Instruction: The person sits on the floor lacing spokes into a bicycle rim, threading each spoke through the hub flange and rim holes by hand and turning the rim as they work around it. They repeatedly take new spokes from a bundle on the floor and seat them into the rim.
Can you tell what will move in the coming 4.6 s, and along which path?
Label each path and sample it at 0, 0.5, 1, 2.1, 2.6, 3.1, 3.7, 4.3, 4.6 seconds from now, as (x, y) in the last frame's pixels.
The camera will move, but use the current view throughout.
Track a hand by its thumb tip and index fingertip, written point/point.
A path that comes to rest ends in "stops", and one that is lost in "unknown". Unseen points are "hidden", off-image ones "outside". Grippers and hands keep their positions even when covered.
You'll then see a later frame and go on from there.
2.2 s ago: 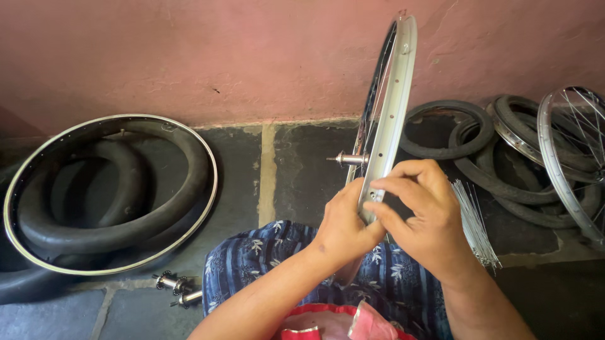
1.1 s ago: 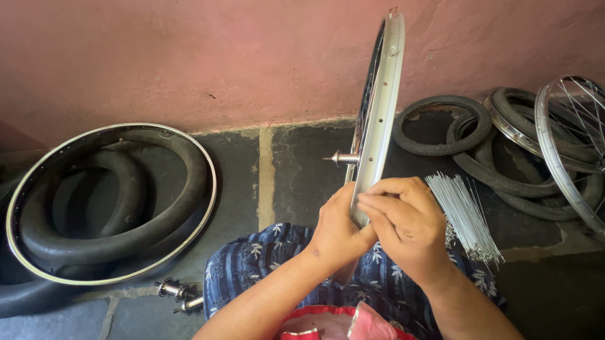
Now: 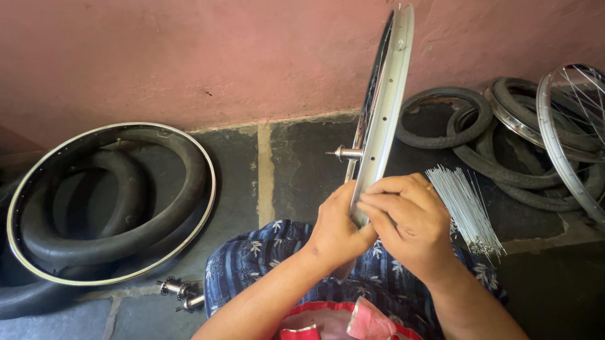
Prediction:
silver bicycle rim with hub and spokes: (377, 140) (373, 140) (358, 141) (351, 134) (347, 120) (349, 130) (352, 132) (350, 125) (357, 115)
left hand: (378, 215)/(371, 192) (377, 211)/(369, 190) (357, 219)/(359, 195) (351, 201)/(358, 174) (347, 171)/(344, 141) (346, 196)/(343, 168) (347, 213)/(346, 182) (348, 179)/(345, 150) (349, 181)/(345, 162)
right hand: (365, 205)/(367, 198) (360, 202)/(366, 196) (378, 194)/(385, 188) (350, 170)/(358, 178) (350, 171)/(361, 162) (355, 156)/(372, 152) (357, 150)/(367, 151) (339, 180)/(336, 181) (334, 193)/(330, 185)

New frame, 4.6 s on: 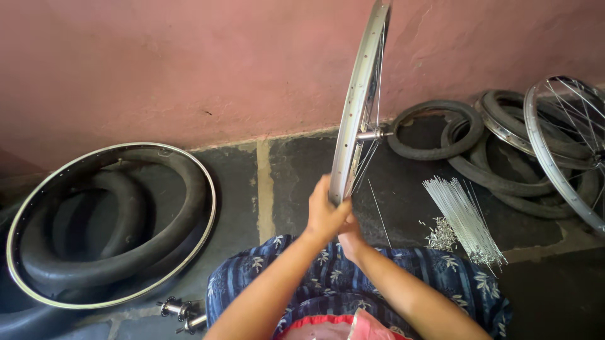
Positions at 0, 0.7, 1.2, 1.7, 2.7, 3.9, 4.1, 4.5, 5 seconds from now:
silver bicycle rim with hub and spokes: (353, 130) (369, 157) (373, 161) (381, 165) (341, 159) (347, 159) (343, 159) (345, 158) (348, 161)
left hand: (348, 195)/(344, 176) (369, 217)/(366, 187) (375, 223)/(357, 194) (379, 230)/(360, 210) (350, 223)/(338, 174) (354, 233)/(355, 190) (353, 231)/(355, 190) (355, 232)/(359, 189) (354, 235)/(356, 202)
right hand: (333, 207)/(329, 199) (345, 248)/(334, 246) (369, 195)/(351, 194) (371, 203)/(354, 200) (358, 202)/(339, 198) (351, 197)/(341, 197) (348, 197)/(341, 195) (350, 198)/(342, 197) (350, 204)/(339, 202)

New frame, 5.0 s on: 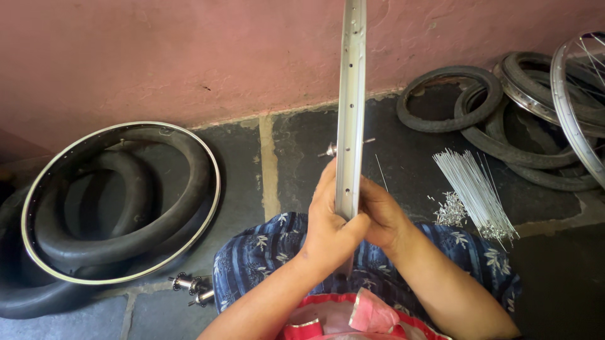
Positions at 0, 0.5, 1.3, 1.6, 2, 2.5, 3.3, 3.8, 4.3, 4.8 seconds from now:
silver bicycle rim with hub and spokes: (351, 135) (337, 131) (342, 113) (343, 118) (353, 128) (363, 130) (362, 132) (363, 131) (359, 130) (352, 129)
left hand: (356, 213)/(359, 179) (350, 207)/(350, 185) (355, 195)/(353, 175) (355, 192)/(355, 174) (365, 197)/(365, 172) (378, 200)/(371, 182) (377, 204)/(372, 184) (380, 206)/(372, 183) (375, 204)/(369, 182) (367, 204)/(363, 183)
right hand: (354, 180)/(342, 178) (441, 189)/(440, 185) (434, 193)/(431, 191) (398, 172)/(399, 161) (368, 184)/(375, 175) (360, 195)/(368, 183) (356, 202)/(367, 188) (359, 206)/(357, 189) (350, 198)/(357, 190) (345, 199)/(351, 189)

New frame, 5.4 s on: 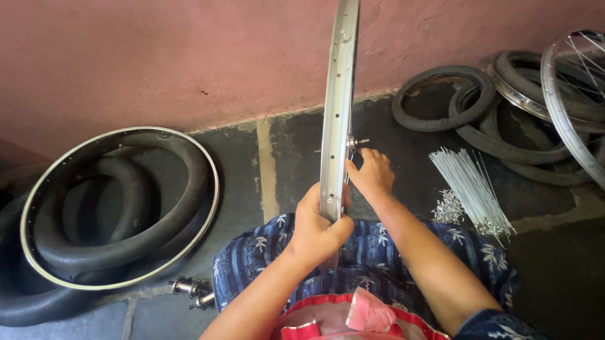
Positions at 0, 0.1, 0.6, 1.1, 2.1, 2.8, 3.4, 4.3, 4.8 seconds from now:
silver bicycle rim with hub and spokes: (336, 135) (332, 132) (324, 125) (331, 134) (328, 125) (336, 110) (351, 132) (333, 136) (335, 128)
left hand: (344, 218)/(345, 199) (341, 215)/(342, 193) (332, 189)/(335, 173) (337, 208)/(340, 190) (336, 177)/(338, 154) (344, 191)/(343, 170) (360, 195)/(343, 177) (344, 196)/(329, 169) (346, 199)/(327, 154)
right hand: (345, 163)/(357, 155) (339, 162)/(346, 161) (343, 162)/(351, 145) (339, 171)/(349, 153) (333, 192)/(336, 188) (330, 187)/(322, 183) (346, 197)/(326, 196) (314, 227)/(304, 211) (332, 185)/(332, 168)

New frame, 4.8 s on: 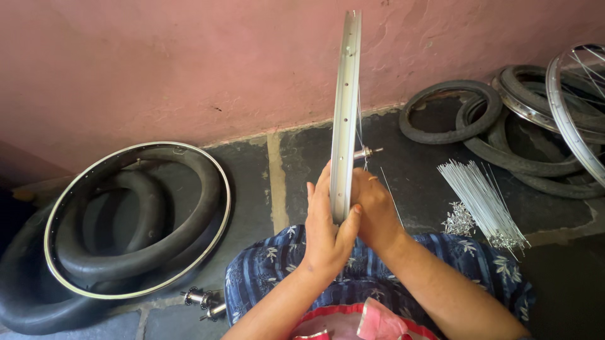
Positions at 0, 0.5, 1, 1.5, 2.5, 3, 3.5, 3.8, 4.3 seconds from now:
silver bicycle rim with hub and spokes: (344, 142) (351, 145) (350, 145) (341, 144) (356, 145) (344, 145) (348, 147) (355, 148) (355, 145)
left hand: (355, 208)/(337, 166) (358, 215)/(340, 175) (360, 218)/(341, 176) (356, 213)/(332, 174) (366, 215)/(346, 177) (361, 213)/(342, 181) (363, 215)/(343, 180) (368, 216)/(347, 182) (372, 215)/(355, 181)
right hand: (341, 195)/(342, 179) (345, 173)/(353, 157) (340, 187)/(342, 159) (341, 202)/(343, 183) (344, 203)/(348, 182) (346, 205)/(349, 186) (339, 208)/(342, 182) (343, 205)/(347, 183) (344, 205)/(347, 186)

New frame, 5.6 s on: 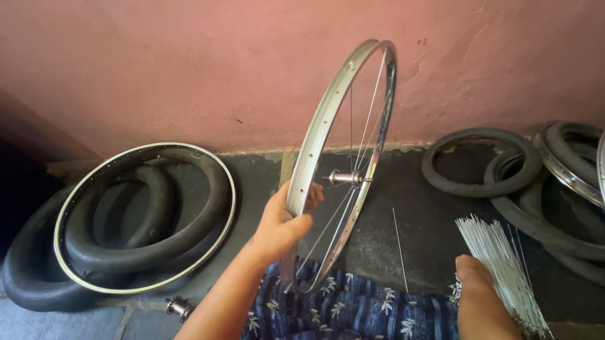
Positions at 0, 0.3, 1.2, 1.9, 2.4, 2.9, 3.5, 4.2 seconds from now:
silver bicycle rim with hub and spokes: (336, 168) (339, 169) (340, 170) (361, 190) (365, 193) (359, 193) stops
left hand: (308, 220)/(317, 192) (329, 231)/(334, 205) (341, 237)/(341, 212) (365, 264)/(362, 231) (370, 270)/(360, 244) (361, 273)/(356, 242) (363, 276)/(359, 251) (361, 276)/(354, 252)
right hand: (456, 274)/(461, 267) (460, 267)/(463, 266) (454, 259)/(456, 251) (360, 253)/(359, 246) (344, 266)/(351, 258) (341, 274)/(346, 260) (336, 273)/(345, 264) (335, 270)/(338, 264)

